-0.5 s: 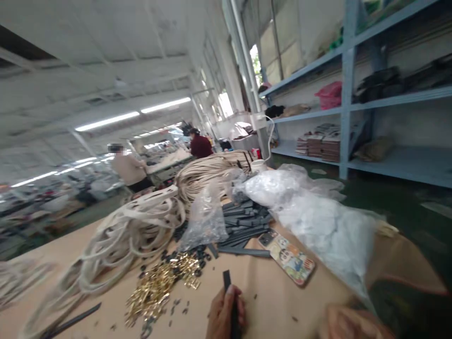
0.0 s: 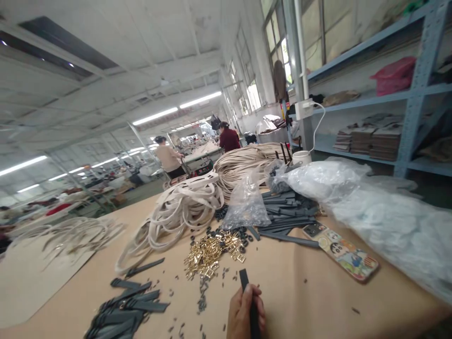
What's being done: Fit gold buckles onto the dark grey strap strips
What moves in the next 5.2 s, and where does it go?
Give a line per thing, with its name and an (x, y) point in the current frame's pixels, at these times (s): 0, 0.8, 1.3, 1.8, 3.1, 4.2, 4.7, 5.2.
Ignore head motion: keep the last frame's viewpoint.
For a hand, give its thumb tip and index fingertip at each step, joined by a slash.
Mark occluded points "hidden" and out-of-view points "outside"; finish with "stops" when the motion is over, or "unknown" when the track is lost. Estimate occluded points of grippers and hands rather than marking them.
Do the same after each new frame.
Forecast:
dark grey strap strip: (251, 306) (224, 305) (219, 278) (221, 275) (231, 258) (235, 266) (237, 271) (239, 256)
left hand: (251, 283)/(259, 293) (208, 266)/(212, 260) (199, 257)/(207, 251) (200, 256)/(206, 253) (212, 258)/(213, 266) (232, 270)/(235, 267) (232, 275)/(234, 275) (220, 247)/(225, 247)

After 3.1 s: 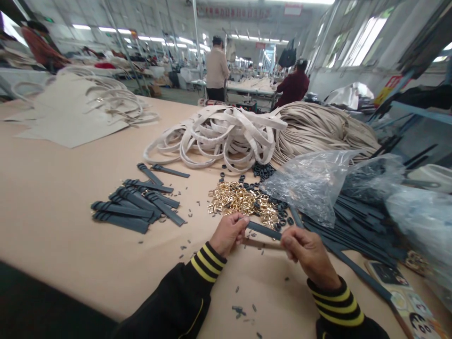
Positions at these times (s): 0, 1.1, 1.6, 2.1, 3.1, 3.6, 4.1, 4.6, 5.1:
dark grey strap strip: (277, 235) (270, 241) (268, 246) (273, 231) (263, 236) (261, 231) (265, 234) (270, 254) (271, 249)
small dark keeper loop: hidden hidden hidden (254, 196) (262, 231) (259, 225) (261, 228) (261, 240) (264, 238)
left hand: (250, 218)/(245, 224) (265, 243)/(267, 240) (260, 244)/(260, 245) (254, 207)/(258, 210) (261, 229)/(256, 234) (257, 227)/(256, 231) (264, 228)/(258, 231) (257, 227)/(258, 237) (213, 219)/(212, 220)
right hand: (280, 236)/(282, 246) (267, 241)/(267, 247) (267, 243)/(265, 248) (272, 230)/(268, 234) unknown

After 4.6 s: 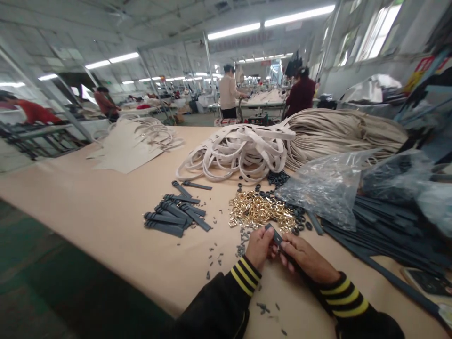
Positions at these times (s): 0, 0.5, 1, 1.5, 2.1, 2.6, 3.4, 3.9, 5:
dark grey strap strip: (288, 253) (288, 248) (283, 241) (293, 242) (295, 240) (289, 239) (284, 241) (281, 244) (273, 234)
gold buckle: hidden (233, 216) (267, 235) (279, 237) (280, 235) (279, 235) (273, 228) (270, 233) (275, 238)
left hand: (274, 228)/(276, 238) (234, 223)/(234, 225) (267, 229)/(266, 235) (278, 239)/(277, 240) (276, 240)/(281, 236) (277, 239)/(277, 241) (271, 231)/(270, 230) (268, 229)/(265, 228) (273, 232)/(272, 235)
right hand: (281, 241)/(281, 250) (280, 239)/(282, 247) (278, 240)/(279, 242) (281, 236)/(281, 236) (284, 234)/(283, 237) (281, 239)/(281, 243) stops

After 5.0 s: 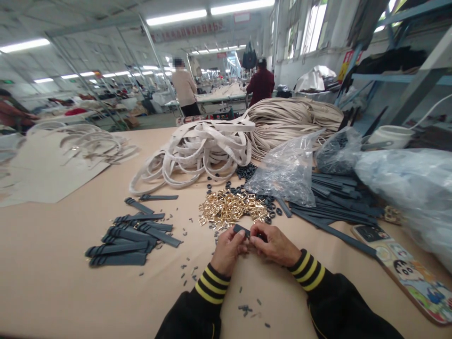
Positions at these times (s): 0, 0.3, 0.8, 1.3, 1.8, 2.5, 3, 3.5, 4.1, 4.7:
dark grey strap strip: (245, 234) (246, 234) (245, 235) (261, 248) (252, 237) (262, 247) (259, 246) (280, 248) (264, 243) (262, 245)
gold buckle: (247, 236) (249, 237) (248, 239) (249, 238) (245, 238) (251, 242) (249, 243) (249, 244) (249, 241) (251, 245)
small dark keeper loop: hidden hidden hidden hidden hidden hidden hidden (275, 210) (266, 241) (263, 244)
left hand: (245, 231)/(245, 234) (248, 234)/(247, 236) (249, 233)/(245, 236) (249, 234)/(247, 235) (246, 234)/(253, 234) (254, 241)/(246, 244) (255, 242)/(252, 246) stops
right hand: (252, 238)/(254, 240) (254, 237)/(255, 240) (251, 236)/(254, 232) (250, 238)/(255, 241) (255, 237)/(261, 241) (263, 252)/(264, 255) (259, 248)/(262, 253) (278, 212)/(278, 211) (269, 240)/(268, 241) (263, 242)/(261, 241)

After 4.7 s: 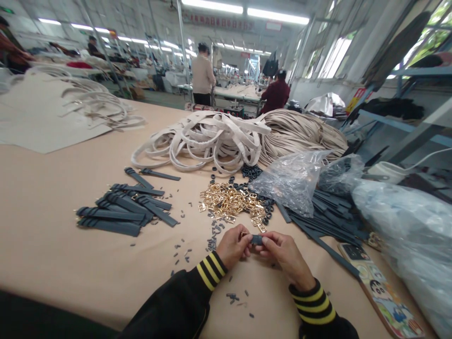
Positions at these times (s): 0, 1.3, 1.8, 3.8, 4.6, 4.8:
dark grey strap strip: (259, 241) (268, 243) (262, 246) (255, 245) (151, 181) (151, 181)
dark grey strap strip: (327, 246) (327, 246) (327, 246) (327, 246) (338, 242) (279, 235)
left hand: (253, 236)/(249, 240) (257, 238)/(253, 243) (254, 235)/(250, 240) (259, 246)/(255, 246) (149, 181)/(145, 176) (238, 212)/(238, 218)
right hand: (261, 239)/(258, 238) (271, 236)/(267, 230) (264, 249)/(267, 261) (254, 250)/(257, 261) (310, 227)/(307, 231) (276, 224)/(277, 237)

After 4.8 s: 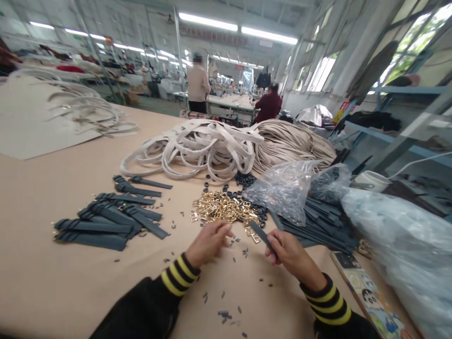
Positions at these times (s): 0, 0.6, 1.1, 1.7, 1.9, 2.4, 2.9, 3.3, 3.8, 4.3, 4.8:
dark grey strap strip: (272, 247) (263, 257) (263, 247) (266, 255) (260, 249) (272, 244) (284, 236) (276, 238) (269, 248) (264, 246) (264, 249)
small dark keeper loop: hidden hidden hidden hidden hidden hidden (264, 221) (251, 231) (256, 245) stops
left hand: (231, 223)/(232, 229) (241, 228)/(242, 232) (243, 234)/(241, 232) (249, 244)/(251, 244) (251, 248)/(252, 249) (243, 249)/(251, 247) (263, 232)/(264, 236) (252, 230)/(247, 233) (257, 244)/(251, 245) (258, 242)/(254, 246) (251, 237)/(249, 245)
right hand: (269, 235)/(270, 249) (253, 241)/(250, 252) (255, 248)/(254, 246) (254, 248)/(254, 248) (253, 248)/(253, 251) (267, 239)/(265, 240) (275, 230)/(275, 236) (266, 234)/(266, 242) (263, 248)/(265, 257) (257, 244)/(256, 247) (260, 250)/(256, 256)

